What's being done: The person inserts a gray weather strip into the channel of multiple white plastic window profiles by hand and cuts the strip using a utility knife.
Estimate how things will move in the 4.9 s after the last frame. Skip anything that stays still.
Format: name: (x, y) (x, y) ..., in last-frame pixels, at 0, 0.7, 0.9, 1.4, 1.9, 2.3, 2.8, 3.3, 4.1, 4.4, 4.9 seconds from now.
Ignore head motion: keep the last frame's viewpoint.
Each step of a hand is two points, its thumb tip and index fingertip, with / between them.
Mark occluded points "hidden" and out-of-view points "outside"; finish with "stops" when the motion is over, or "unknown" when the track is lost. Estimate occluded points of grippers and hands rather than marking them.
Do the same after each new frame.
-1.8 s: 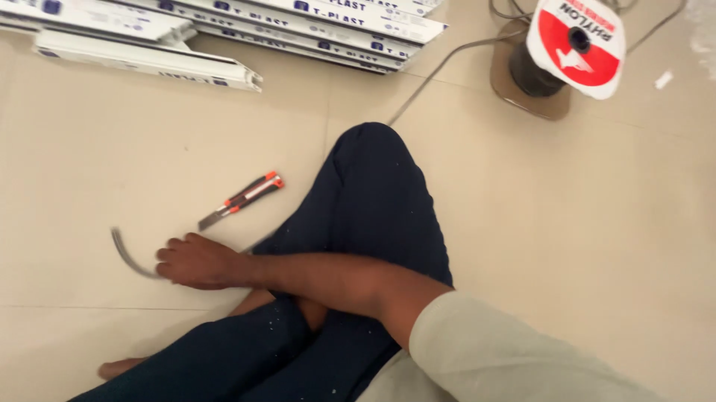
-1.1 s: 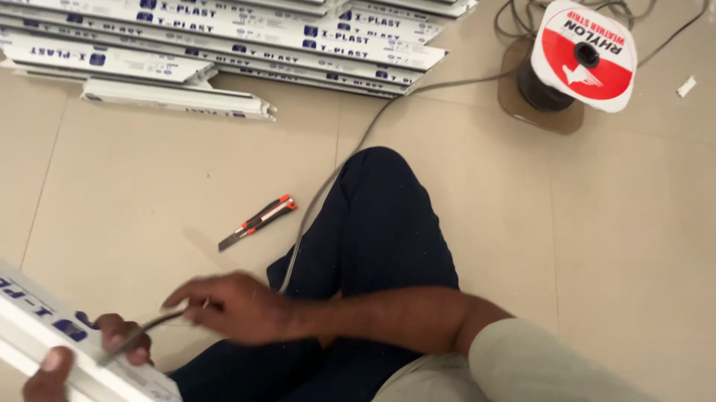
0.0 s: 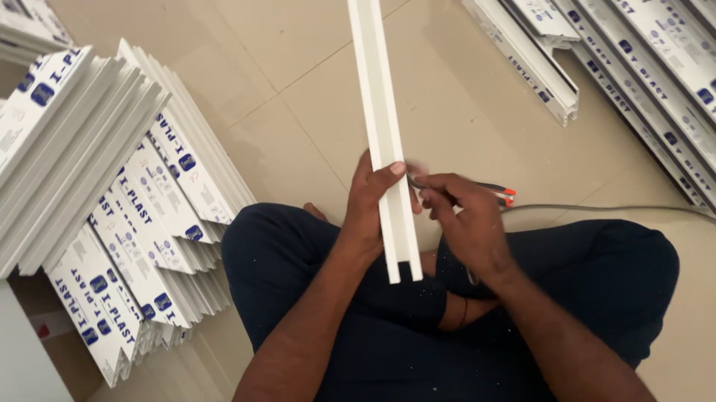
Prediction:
gray weather strip: (571, 207) (536, 209) (537, 209) (531, 211) (530, 210) (524, 210) (520, 214) (528, 214) (450, 279) (449, 282) (463, 272)
white plastic window profile: (383, 134) (298, 133) (302, 137) (303, 140) (297, 141) (298, 141) (298, 146) (307, 146) (431, 154) (446, 150) (453, 155)
left hand: (397, 162)/(399, 154) (327, 141)/(322, 144) (332, 142)/(326, 145) (334, 145)/(327, 148) (328, 145)/(322, 148) (330, 144)/(323, 147) (328, 143)/(314, 148) (337, 141)/(316, 147) (429, 164)/(419, 163) (431, 162)/(425, 167) (436, 168)/(426, 167)
right hand: (428, 197)/(422, 178) (414, 238)/(418, 233) (411, 234)/(415, 228) (409, 232)/(413, 226) (414, 233)/(419, 227) (417, 230)/(422, 224) (408, 226)/(413, 222) (406, 234)/(408, 233) (437, 196)/(436, 183) (441, 200)/(439, 192) (441, 184)/(463, 142)

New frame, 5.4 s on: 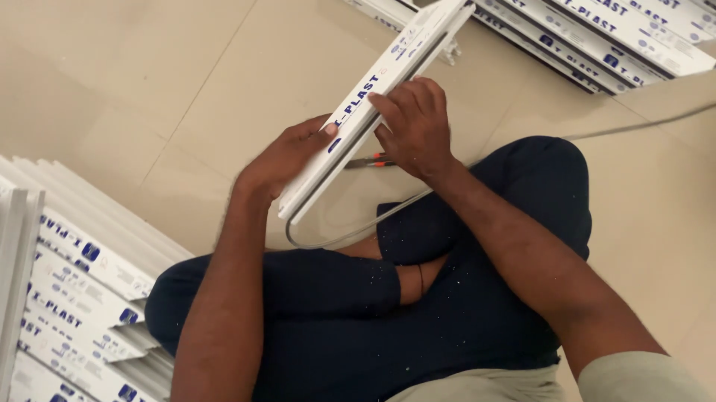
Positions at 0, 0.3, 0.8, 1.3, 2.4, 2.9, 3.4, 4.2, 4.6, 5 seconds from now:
gray weather strip: (358, 229) (360, 221) (349, 204) (301, 216) (323, 214) (292, 214) (262, 218) (326, 204) stops
orange and black utility knife: (376, 161) (376, 161) (376, 161) (367, 157) (386, 99) (315, 139) (293, 161) (320, 176) (349, 163) (349, 163)
white plastic window profile: (369, 109) (366, 123) (379, 111) (383, 94) (388, 93) stops
left hand: (335, 127)/(341, 121) (320, 132)/(321, 122) (300, 167)/(296, 136) (304, 152)/(296, 135) (314, 163)/(304, 135) (303, 145)/(293, 133) (286, 139)/(289, 142) (286, 123)/(264, 111) (305, 137)/(309, 122) (306, 138)/(309, 112)
right hand: (378, 123)/(373, 101) (370, 132)/(364, 112) (377, 124)/(373, 107) (388, 159)/(382, 142) (382, 112)/(401, 94) (343, 143)/(339, 123) (328, 163)/(310, 147) (352, 172)/(333, 154) (350, 124)/(345, 117) (345, 129)/(356, 118)

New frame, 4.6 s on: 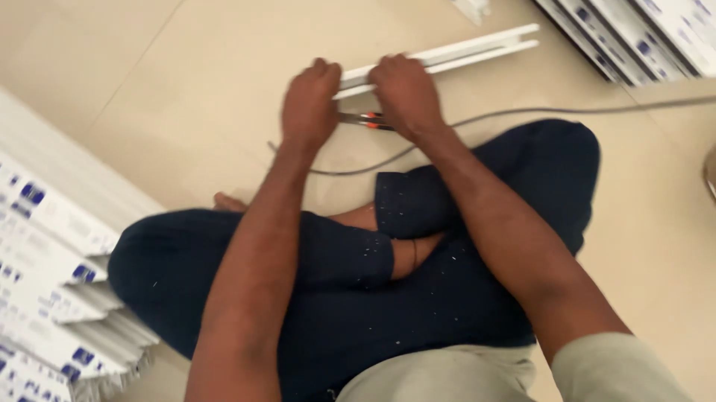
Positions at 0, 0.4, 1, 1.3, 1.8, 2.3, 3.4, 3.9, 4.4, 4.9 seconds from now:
gray weather strip: (375, 166) (375, 166) (375, 166) (375, 166) (402, 172) (431, 122) (414, 110) (402, 116) (415, 139) (355, 170)
white plastic window profile: (425, 64) (422, 65) (414, 55) (385, 33) (220, 59) (255, 46) (281, 64) (271, 60) (290, 57) (361, 55)
left hand: (325, 97)/(334, 82) (327, 99)/(339, 69) (345, 78)/(300, 20) (370, 98)/(333, 48) (189, 33)/(208, 34) (243, 26)/(240, 35) (268, 39)/(242, 44) (263, 36)/(236, 42) (274, 28)/(272, 47) (344, 59)/(336, 78)
right hand: (378, 90)/(373, 82) (369, 96)/(383, 86) (404, 67)/(410, 33) (395, 27)/outside (298, 158)/(301, 155) (347, 131)/(351, 123) (345, 122)/(351, 117) (343, 132)/(358, 69) (333, 133)/(342, 93) (349, 132)/(348, 119)

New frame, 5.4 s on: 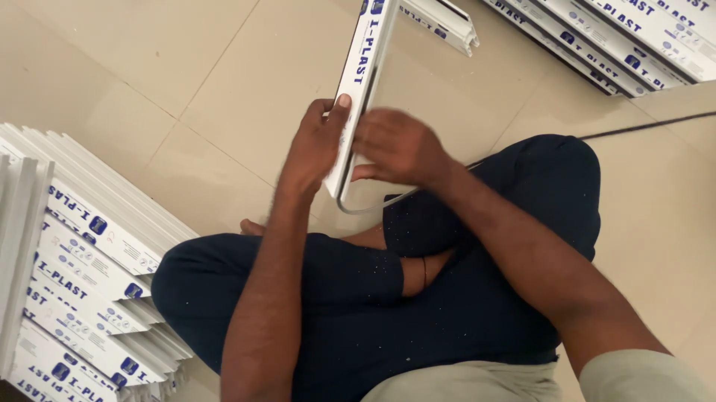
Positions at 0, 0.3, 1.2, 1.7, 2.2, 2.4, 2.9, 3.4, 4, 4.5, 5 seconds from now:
gray weather strip: (386, 203) (358, 207) (370, 209) (375, 214) (373, 211) (373, 209) (371, 187) (374, 186) (373, 185) (379, 192) (379, 194)
white plastic window profile: (364, 84) (370, 85) (393, 96) (400, 105) (407, 97) (404, 101) (458, 93) (450, 94) (439, 89) (432, 92) (446, 97)
left hand: (344, 99)/(345, 111) (346, 101)/(347, 116) (352, 109)/(357, 126) (358, 110)/(363, 133) (362, 110)/(363, 125) (358, 112)/(363, 123) (350, 130)/(351, 125) (343, 137)/(346, 137) (342, 135)/(337, 129) (361, 143)/(346, 122) (354, 142)/(353, 127)
right hand: (348, 173)/(349, 147) (348, 176)/(355, 159) (344, 176)/(361, 139) (347, 178)/(367, 144) (353, 167)/(375, 140) (359, 155)/(368, 129) (424, 106)/(401, 92) (416, 115)/(398, 103) (401, 114)/(399, 105) (397, 121)/(393, 113) (400, 126)/(405, 124)

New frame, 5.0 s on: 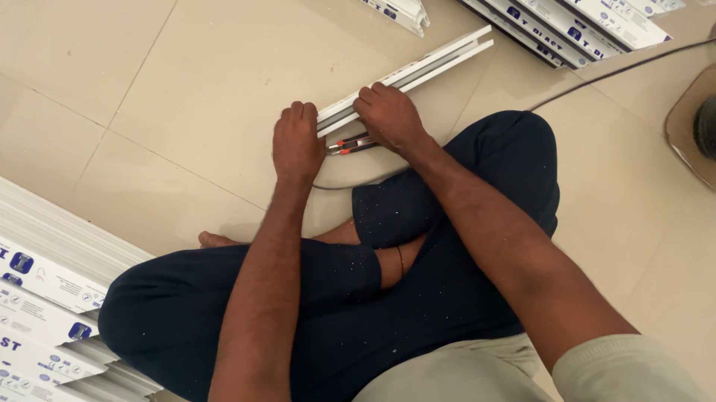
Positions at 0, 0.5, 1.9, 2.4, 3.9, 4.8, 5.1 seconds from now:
gray weather strip: (347, 186) (347, 188) (299, 178) (292, 184) (348, 184) stops
orange and black utility knife: (352, 144) (352, 144) (302, 123) (296, 129) (351, 158) stops
white plastic window profile: (403, 82) (399, 86) (351, 90) (351, 90) (384, 72) (387, 71) (388, 68)
left hand: (316, 137)/(314, 121) (312, 137)/(313, 120) (279, 128)/(276, 127) (275, 128)/(278, 128) (296, 127)/(300, 96) (304, 127)/(289, 95) (306, 126)/(288, 96)
right hand: (360, 116)/(365, 114) (360, 122)/(367, 112) (315, 132)/(309, 119) (310, 138)/(300, 127) (326, 122)/(334, 113) (351, 88)/(349, 87) (355, 84)/(347, 85)

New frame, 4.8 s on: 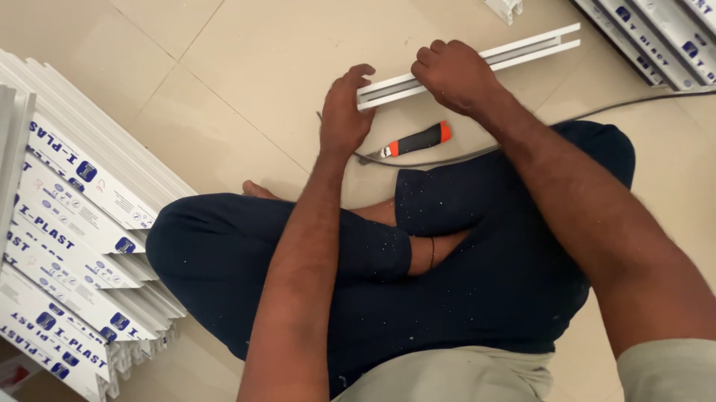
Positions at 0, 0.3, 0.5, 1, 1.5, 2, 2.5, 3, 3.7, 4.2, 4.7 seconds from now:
white plastic window profile: (470, 66) (472, 64) (475, 67) (410, 48) (395, 10) (373, 40) stops
white plastic window profile: (505, 9) (505, 9) (505, 9) (505, 9) (505, 9) outside (431, 13) (354, 23) (292, 75) (292, 87) (289, 87)
white plastic window profile: hidden hidden hidden hidden hidden hidden hidden outside outside outside (311, 40)
left hand: (375, 105)/(370, 71) (378, 105)/(369, 72) (377, 107)/(373, 74) (343, 87)/(290, 65) (363, 227)/(346, 221) (330, 333)/(343, 311) (343, 329)/(358, 305) (363, 70)/(332, 61) (311, 58)/(297, 62) (308, 71)/(292, 75) (309, 75)/(293, 78)
right hand: (430, 76)/(428, 75) (436, 73)/(427, 73) (436, 76)/(429, 72) (430, 81)/(436, 31) (451, 65)/(456, 21) (474, 19)/outside (475, 22)/(455, 28) (425, 57)/(409, 46) outside (410, 50)/(397, 12) (388, 37)/outside

